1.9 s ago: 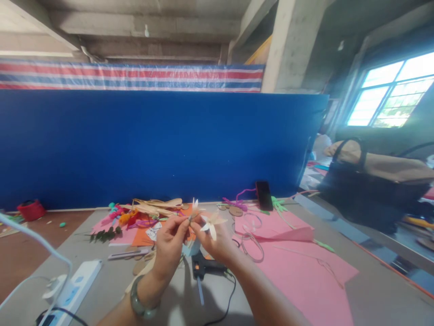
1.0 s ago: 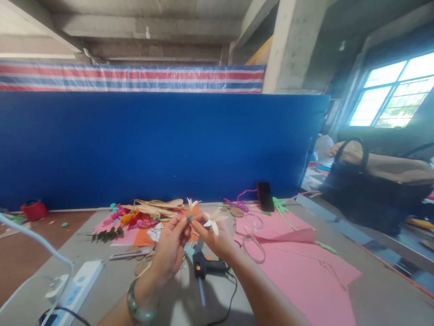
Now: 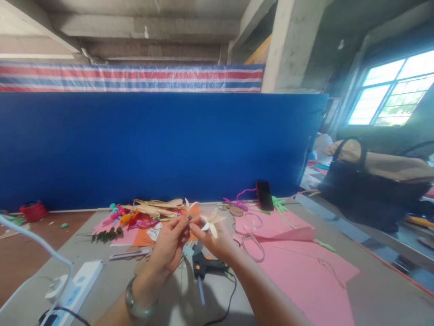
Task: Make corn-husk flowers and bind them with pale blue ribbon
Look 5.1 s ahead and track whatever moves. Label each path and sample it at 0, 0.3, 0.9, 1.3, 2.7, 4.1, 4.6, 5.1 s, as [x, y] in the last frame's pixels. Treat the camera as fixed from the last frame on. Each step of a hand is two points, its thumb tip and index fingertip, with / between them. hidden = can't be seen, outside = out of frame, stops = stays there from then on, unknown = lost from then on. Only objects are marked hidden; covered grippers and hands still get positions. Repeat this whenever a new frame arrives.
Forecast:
corn-husk flower on a thin stem: [189, 208] [188, 207] [186, 209] [183, 214] [180, 215] [194, 203] stops
star-shaped corn-husk flower: [210, 224] [211, 224] [210, 224] [211, 221] [209, 218] [222, 209] [218, 214] [213, 217]
left hand: [188, 217]/[190, 220] [189, 219]/[192, 219] [190, 220]/[186, 221] [190, 223]/[183, 225] [192, 225]/[179, 228] [194, 229]/[192, 235] [193, 225]/[190, 233] [191, 226]/[189, 231]
right hand: [192, 225]/[193, 232] [193, 225]/[193, 233] [194, 226]/[195, 234] [190, 227]/[194, 236] [189, 233]/[193, 235] [192, 220]/[197, 223] stops

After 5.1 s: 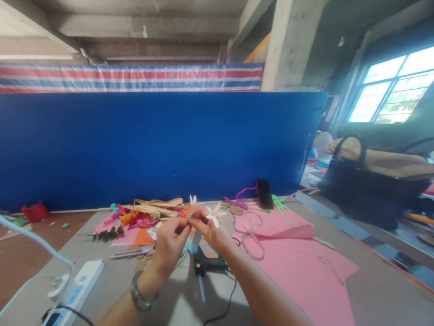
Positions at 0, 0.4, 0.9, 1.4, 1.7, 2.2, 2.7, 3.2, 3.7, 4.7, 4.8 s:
corn-husk flower on a thin stem: [193, 203] [194, 207] [189, 210] [184, 208] [178, 205] [181, 206] [184, 209] stops
star-shaped corn-husk flower: [213, 216] [215, 208] [213, 210] [210, 212] [218, 206] [202, 213] [193, 211] stops
left hand: [191, 225]/[189, 230] [192, 223]/[196, 217] [190, 220]/[187, 221] [189, 217]/[185, 218] [184, 213]/[182, 215] [186, 215]/[185, 216] [190, 218]/[186, 219] [191, 218]/[189, 219] [192, 218]/[190, 218] [192, 222]/[189, 220] [192, 223]/[189, 219]
right hand: [191, 218]/[194, 221] [191, 223]/[193, 225] [188, 224]/[192, 226] [187, 222]/[193, 223] [201, 210]/[201, 211] [189, 220]/[194, 225] [188, 224]/[191, 223] stops

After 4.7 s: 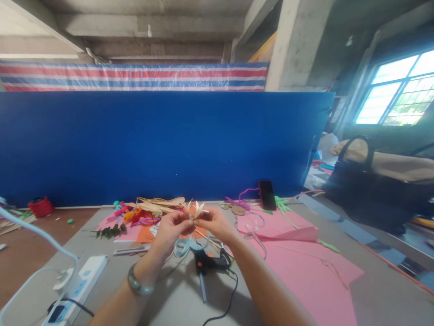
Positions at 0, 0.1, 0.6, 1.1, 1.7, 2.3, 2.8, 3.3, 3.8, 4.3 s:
corn-husk flower on a thin stem: [188, 209] [189, 209] [190, 205] [189, 206] [186, 205] [182, 204] [188, 207] [191, 205] [197, 202] [192, 211]
star-shaped corn-husk flower: [199, 210] [199, 210] [196, 205] [196, 206] [198, 206] [215, 245] [215, 245] hidden hidden hidden
left hand: [194, 221]/[191, 218] [194, 222]/[192, 218] [193, 219]/[190, 214] [193, 219]/[190, 215] [191, 218]/[188, 214] [181, 217]/[182, 214] [190, 220]/[188, 215] [192, 219]/[183, 213] [195, 220]/[188, 216] [188, 221]/[185, 229]
right hand: [191, 221]/[193, 219] [191, 221]/[194, 220] [190, 220]/[187, 216] [193, 214]/[194, 213] [195, 212]/[195, 216] [208, 217]/[207, 220] [204, 215]/[205, 219] [191, 219]/[191, 223] [194, 212]/[196, 217] [188, 217]/[191, 221]

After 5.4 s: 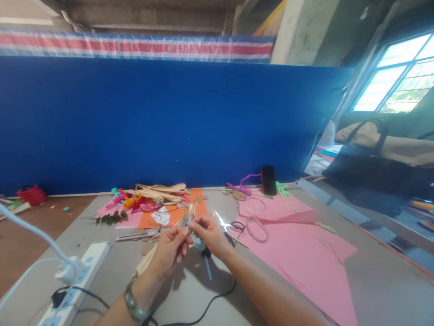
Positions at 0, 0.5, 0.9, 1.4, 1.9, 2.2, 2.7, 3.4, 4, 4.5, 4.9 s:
corn-husk flower on a thin stem: [191, 212] [185, 219] [181, 223] [179, 226] [177, 221] [178, 222] [179, 224] [182, 219] [174, 217] [177, 217] [178, 217]
star-shaped corn-husk flower: hidden hidden hidden hidden hidden hidden hidden hidden hidden [201, 223] [209, 202]
pale blue ribbon: [197, 241] [192, 246] [193, 246] [195, 246] [191, 237] [192, 236] [190, 231] [193, 249] [191, 240] [191, 238] [189, 235]
left hand: [187, 229]/[189, 239] [183, 229]/[187, 233] [184, 232]/[179, 237] [186, 229]/[181, 234] [183, 229]/[178, 232] [183, 232]/[177, 234] [182, 229]/[177, 238] [185, 233]/[185, 232] [178, 224]/[176, 227] stops
right hand: [190, 223]/[192, 228] [187, 233]/[192, 239] [186, 236]/[192, 241] [185, 233]/[191, 239] [186, 239]/[189, 237] [182, 239]/[186, 239] [185, 239]/[184, 247] [187, 232]/[194, 238] [205, 215]/[204, 218] [205, 224]/[205, 225] [206, 212]/[202, 211]

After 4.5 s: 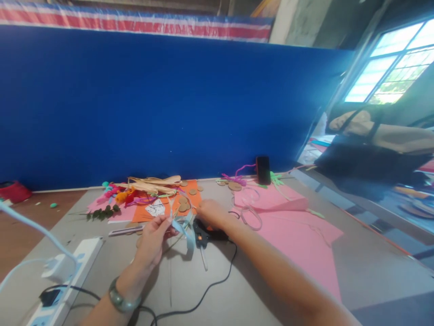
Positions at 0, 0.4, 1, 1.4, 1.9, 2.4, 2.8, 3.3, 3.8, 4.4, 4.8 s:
star-shaped corn-husk flower: [197, 214] [205, 193] [183, 211] [182, 212] [182, 210] [188, 213] [189, 214] [190, 214] [190, 214] [185, 210] [186, 209]
pale blue ribbon: [186, 230] [185, 227] [183, 222] [183, 223] [185, 222] [190, 239] [190, 240] [190, 239] [189, 239] [186, 231] [189, 233]
left hand: [174, 217]/[172, 220] [175, 217]/[173, 219] [176, 220]/[174, 219] [176, 223]/[176, 221] [176, 221]/[176, 219] [182, 227]/[182, 225] [182, 226]/[183, 224] [181, 227]/[181, 224] [182, 227]/[182, 224] [178, 224]/[178, 220] [179, 224]/[178, 220]
right hand: [201, 215]/[201, 216] [202, 204]/[198, 202] [179, 235]/[177, 234] [179, 236]/[179, 238] [178, 241]/[173, 236] [182, 223]/[185, 223] [184, 223]/[188, 222] [185, 222]/[188, 221] [186, 220]/[191, 221] [182, 224]/[185, 225] [183, 220]/[183, 226]

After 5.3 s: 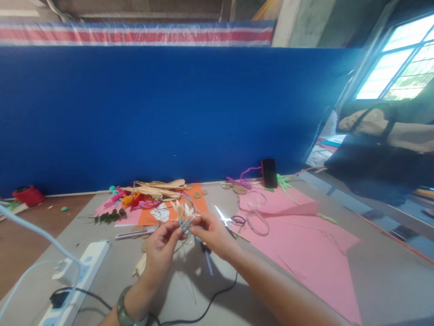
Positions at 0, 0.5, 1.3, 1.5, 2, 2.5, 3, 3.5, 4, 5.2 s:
pale blue ribbon: [188, 230] [189, 236] [189, 236] [192, 242] [191, 242] [193, 244] [193, 243] [193, 242] [191, 244] [192, 247]

